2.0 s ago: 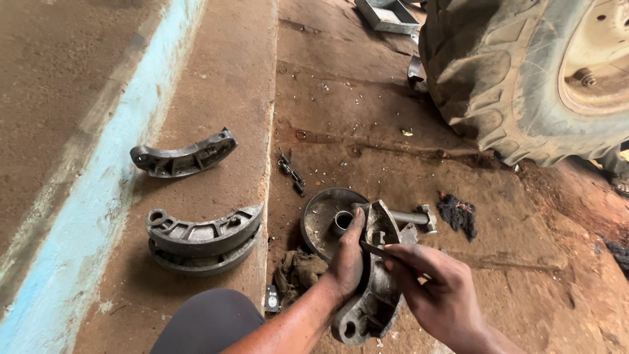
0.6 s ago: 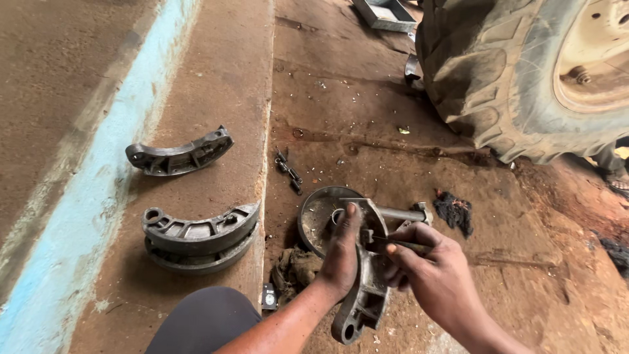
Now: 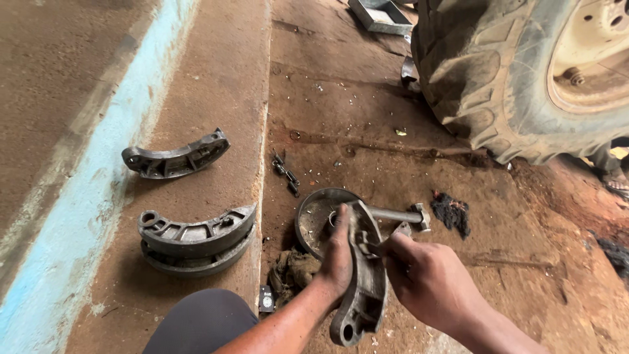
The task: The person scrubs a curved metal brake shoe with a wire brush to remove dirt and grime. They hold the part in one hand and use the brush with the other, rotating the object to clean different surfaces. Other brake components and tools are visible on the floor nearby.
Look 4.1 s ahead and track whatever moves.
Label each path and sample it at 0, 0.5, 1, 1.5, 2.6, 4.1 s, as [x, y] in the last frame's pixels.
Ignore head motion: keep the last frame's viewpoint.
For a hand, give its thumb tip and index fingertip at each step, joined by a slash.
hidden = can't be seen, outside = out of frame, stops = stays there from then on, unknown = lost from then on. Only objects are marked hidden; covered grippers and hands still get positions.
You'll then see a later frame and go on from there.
flat metal scraper blade: [385, 252] [398, 242] [395, 242] [396, 242] [399, 244] [393, 247]
left hand: [336, 211]/[360, 211] [352, 212]/[338, 227] [353, 212]/[339, 227] [358, 215]/[350, 227] [355, 217]/[358, 221] [351, 207]/[380, 212]
right hand: [387, 261]/[384, 252] [403, 240]/[397, 240] [399, 240]/[393, 240] [402, 238]/[395, 239] [405, 240]/[400, 240] [397, 247]/[389, 245]

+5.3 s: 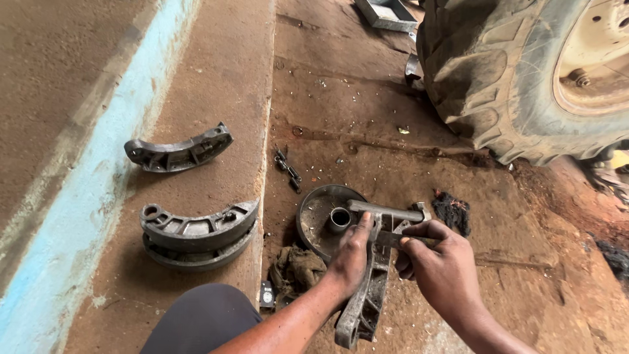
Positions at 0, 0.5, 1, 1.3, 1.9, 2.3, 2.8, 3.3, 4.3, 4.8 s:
curved metal brake shoe: [374, 277] [375, 279] [371, 274] [372, 274] [373, 275] [370, 274] [378, 269] [375, 294] [381, 250] [371, 241]
flat metal scraper blade: [405, 241] [405, 242] [400, 245] [399, 245] [403, 245] [400, 245] [398, 250] [412, 247] [402, 242] [385, 247]
left hand: [360, 215]/[371, 225] [360, 217]/[366, 216] [353, 209]/[363, 209] [354, 210]/[364, 211] [358, 212]/[376, 233] [357, 210]/[375, 235] [380, 234]/[388, 245] [393, 276]/[370, 255] [381, 259]/[377, 254] [376, 265]/[371, 228]
right hand: [407, 239]/[402, 238] [407, 243]/[401, 239] [404, 244]/[397, 246] [405, 246]/[399, 245] [405, 245]/[400, 244] [406, 244]/[398, 241] [404, 253]/[402, 257] [414, 243]/[414, 244] [409, 247]/[408, 242] [394, 270]/[387, 249]

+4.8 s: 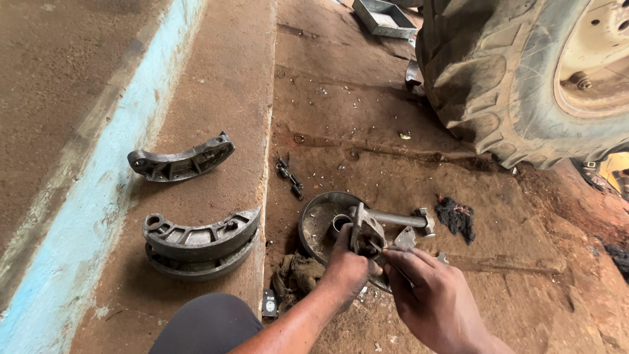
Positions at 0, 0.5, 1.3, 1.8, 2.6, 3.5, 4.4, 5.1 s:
curved metal brake shoe: [371, 247] [373, 247] [376, 243] [394, 276] [399, 295] [398, 293] [396, 292] [385, 286]
flat metal scraper blade: [384, 253] [384, 253] [382, 257] [405, 249] [426, 252] [426, 250] [422, 249] [420, 250]
left hand: [377, 270]/[371, 233] [380, 270]/[374, 235] [381, 262]/[378, 235] [384, 282]/[384, 241] [393, 289]/[400, 271] [386, 290]/[391, 277] [387, 287]/[390, 269] [379, 286]/[390, 246]
right hand: [394, 275]/[386, 254] [394, 273]/[390, 254] [384, 281]/[378, 261] [416, 251]/[411, 247] [434, 247]/[431, 247] [434, 244]/[428, 245] [435, 242]/[428, 241] [434, 243]/[421, 236]

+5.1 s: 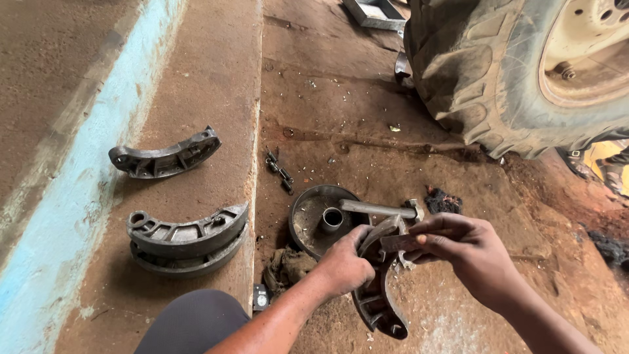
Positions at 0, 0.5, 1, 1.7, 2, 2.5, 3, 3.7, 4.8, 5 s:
curved metal brake shoe: [374, 278] [375, 276] [365, 277] [366, 272] [365, 270] [363, 273] [359, 270] [359, 271] [364, 270] [372, 273]
flat metal scraper blade: [408, 242] [391, 238] [393, 243] [395, 245] [396, 248] [380, 255] [381, 254] [378, 252] [376, 250] [387, 248]
left hand: [369, 279]/[379, 238] [370, 267]/[377, 243] [371, 243]/[373, 251] [363, 221]/[382, 234] [356, 215]/[382, 235] [355, 214]/[377, 231] [343, 210]/[372, 219] [349, 211]/[375, 226] [347, 214]/[371, 233] [356, 227]/[381, 241]
right hand: [422, 234]/[409, 228] [406, 248]/[398, 235] [401, 248]/[393, 239] [411, 250]/[401, 244] [407, 255]/[396, 250] [393, 253]/[392, 262] [394, 248]/[398, 261] [390, 247]/[386, 251] [390, 248]/[395, 253] [394, 247]/[397, 247]

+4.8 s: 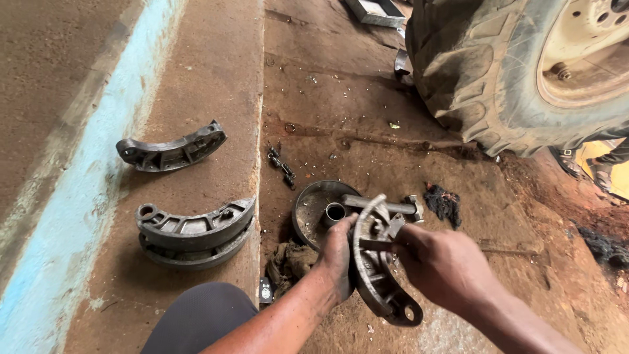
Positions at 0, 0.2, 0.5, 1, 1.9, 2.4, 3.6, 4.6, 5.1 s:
curved metal brake shoe: [371, 265] [379, 269] [375, 263] [376, 263] [378, 256] [376, 253] [378, 255] [379, 260] [378, 264]
flat metal scraper blade: [384, 246] [396, 244] [396, 247] [405, 246] [395, 249] [392, 255] [396, 244] [404, 241] [394, 251]
left hand: [355, 211]/[379, 230] [364, 224]/[389, 238] [366, 217]/[396, 237] [374, 220]/[400, 235] [373, 216]/[394, 230] [374, 216]/[391, 230] [370, 213]/[397, 231] [371, 209]/[404, 231] [375, 210]/[406, 238]
right hand: [399, 244]/[403, 250] [403, 243]/[406, 243] [404, 248]/[410, 253] [418, 248]/[409, 237] [400, 251]/[390, 246] [394, 252]/[384, 251] [404, 238]/[406, 244] [412, 229]/[406, 231] [398, 240]/[395, 242]

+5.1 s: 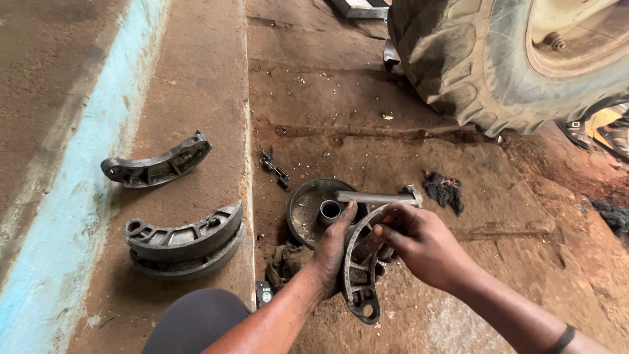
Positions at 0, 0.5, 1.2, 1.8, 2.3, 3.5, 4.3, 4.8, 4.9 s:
curved metal brake shoe: [360, 256] [361, 253] [358, 250] [355, 235] [356, 242] [348, 226] [332, 217] [351, 229] [350, 228]
flat metal scraper blade: [374, 241] [374, 252] [380, 241] [364, 256] [369, 263] [375, 253] [380, 238] [370, 258] [367, 258]
left hand: [350, 201]/[386, 227] [349, 203]/[380, 224] [342, 196]/[381, 213] [336, 190]/[374, 208] [341, 196]/[378, 216] [333, 192]/[357, 206] [312, 186]/[341, 198] [336, 193]/[360, 209] [337, 194]/[359, 214]
right hand: [376, 229]/[375, 232] [382, 253]/[369, 248] [390, 239]/[381, 234] [373, 265]/[365, 254] [371, 269]/[364, 265] [377, 228]/[379, 239] [390, 222]/[386, 233] [370, 238]/[379, 249] [364, 244]/[377, 247]

